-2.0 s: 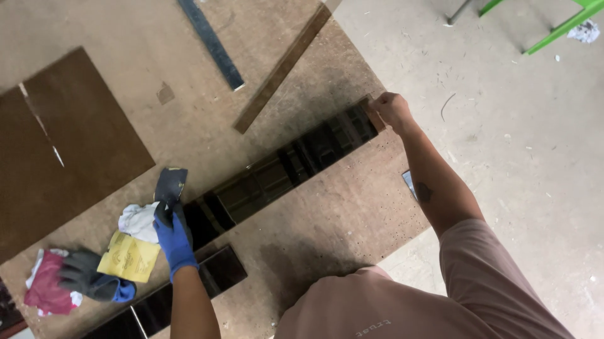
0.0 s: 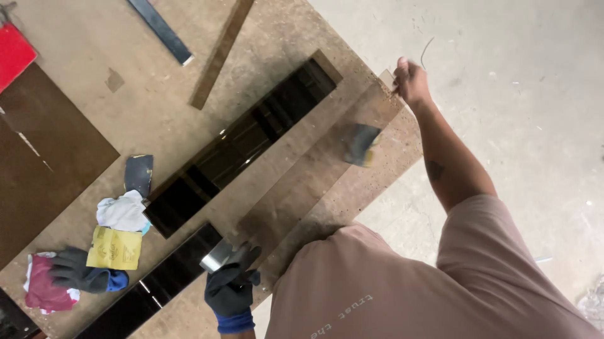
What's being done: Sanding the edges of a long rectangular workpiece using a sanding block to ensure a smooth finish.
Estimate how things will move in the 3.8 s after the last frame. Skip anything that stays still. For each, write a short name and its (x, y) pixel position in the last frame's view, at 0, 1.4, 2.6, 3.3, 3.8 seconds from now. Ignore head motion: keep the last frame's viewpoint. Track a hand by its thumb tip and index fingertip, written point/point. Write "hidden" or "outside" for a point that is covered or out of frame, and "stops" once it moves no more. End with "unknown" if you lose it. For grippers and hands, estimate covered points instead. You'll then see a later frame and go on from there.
long tinted glass strip: (313, 175) (302, 204) (301, 234) (275, 246) (296, 209)
gray sanding block: (361, 144) (351, 195) (233, 282) (213, 275) (221, 256)
left hand: (245, 271)/(239, 263) (226, 271)/(240, 264) (242, 325)/(248, 298) (239, 295)/(239, 291) (249, 266)/(246, 262)
right hand: (398, 60)/(397, 81) (349, 202)/(360, 191) (268, 265)/(255, 261) (245, 278)/(216, 266) (244, 270)/(221, 256)

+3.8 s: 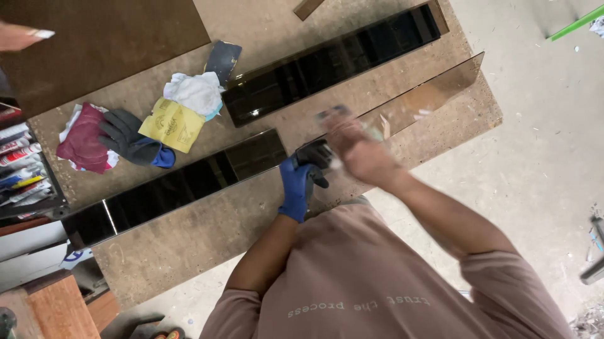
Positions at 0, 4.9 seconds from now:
gray sanding block: (335, 118) (526, 89)
right hand: (334, 153)/(319, 130) (527, 107)/(549, 70)

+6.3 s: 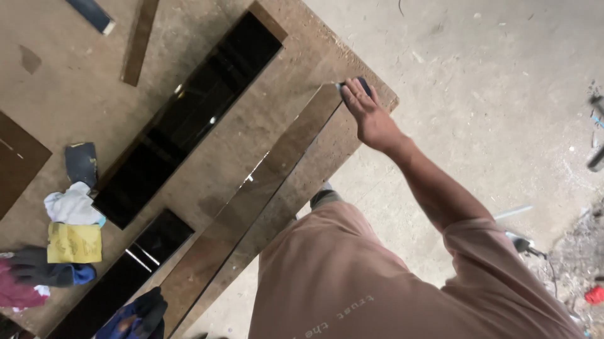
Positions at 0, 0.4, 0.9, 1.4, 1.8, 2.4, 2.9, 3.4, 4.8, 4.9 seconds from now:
long tinted glass strip: hidden (253, 196) (213, 237) (182, 256) (166, 264) (183, 240) (187, 225) (196, 224) (232, 187) (234, 186)
gray sanding block: (357, 89) (320, 132) (190, 260) (136, 301) (120, 304) (95, 320) (79, 312) (110, 292) (322, 173) (290, 213)
right hand: (366, 111)/(343, 87) (326, 160)/(303, 143) (254, 240)/(223, 225) (164, 322)/(128, 312) (146, 327)/(115, 315) outside/(85, 337) (122, 329)/(80, 325) (146, 314)/(102, 306) (340, 180)/(328, 167) (309, 213)/(285, 202)

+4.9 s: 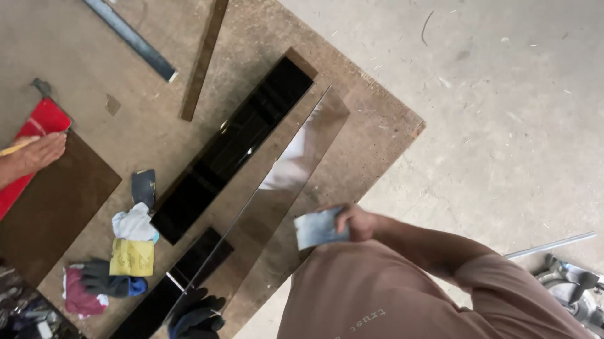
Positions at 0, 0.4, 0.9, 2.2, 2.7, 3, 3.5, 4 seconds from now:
long tinted glass strip: (269, 202) (279, 202) (262, 219) (262, 239) (262, 218) (251, 226) (251, 218) (243, 234)
gray sanding block: (321, 228) (293, 234) (271, 235) (330, 262) (217, 244) (202, 249) (225, 218) (175, 272)
left hand: (218, 317)/(216, 304) (227, 301)/(229, 281) (219, 324)/(190, 294) (213, 307)/(211, 287) (208, 277)/(207, 267) (207, 275)/(206, 276) (218, 267)/(212, 262) (205, 280)/(202, 274)
right hand: (339, 228)/(316, 217) (305, 240)/(286, 233) (279, 245)/(270, 232) (331, 285)/(317, 226) (230, 270)/(198, 259) (213, 270)/(186, 257) (259, 248)/(246, 236) (202, 294)/(167, 285)

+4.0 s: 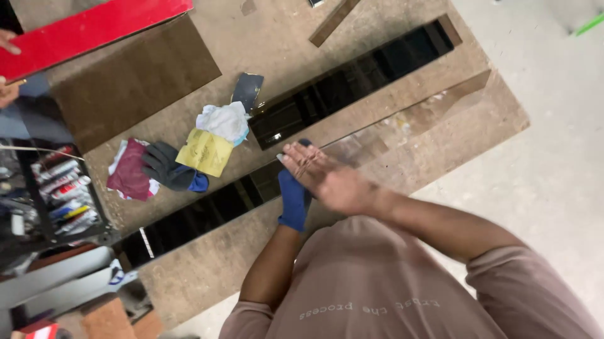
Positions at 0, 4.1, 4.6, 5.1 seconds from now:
long tinted glass strip: (396, 127) hidden hidden (362, 157)
gray sanding block: (297, 151) (515, 78) (501, 86) (513, 82)
right hand: (309, 186)/(285, 160) (526, 86)/(507, 63) (514, 103)/(495, 72) (531, 70)/(536, 77)

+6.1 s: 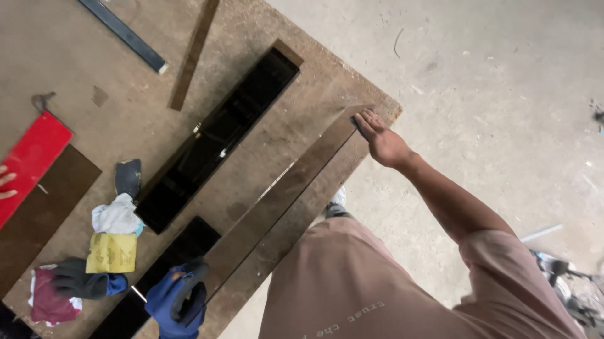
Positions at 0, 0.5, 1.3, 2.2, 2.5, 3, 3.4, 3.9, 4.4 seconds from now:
long tinted glass strip: (281, 198) (272, 196) (240, 229) (274, 197) (279, 191) (270, 196) (270, 188) (278, 161) (277, 170)
gray sanding block: (361, 123) (260, 213) (206, 282) (199, 272) (175, 263) (208, 228) (242, 222) (342, 117) (434, 79)
left hand: (195, 280)/(195, 280) (177, 265)/(178, 243) (189, 274)/(183, 255) (226, 247)/(218, 234) (225, 239)/(215, 234) (213, 240)/(206, 240) (210, 235)/(206, 232) (193, 221)/(192, 217) (189, 238)/(192, 225)
right hand: (359, 125)/(348, 121) (285, 241)/(268, 208) (220, 301)/(186, 286) (225, 285)/(188, 278) (208, 285)/(170, 283) (223, 246)/(192, 228) (249, 244)/(227, 219) (351, 130)/(338, 113) (434, 92)/(431, 65)

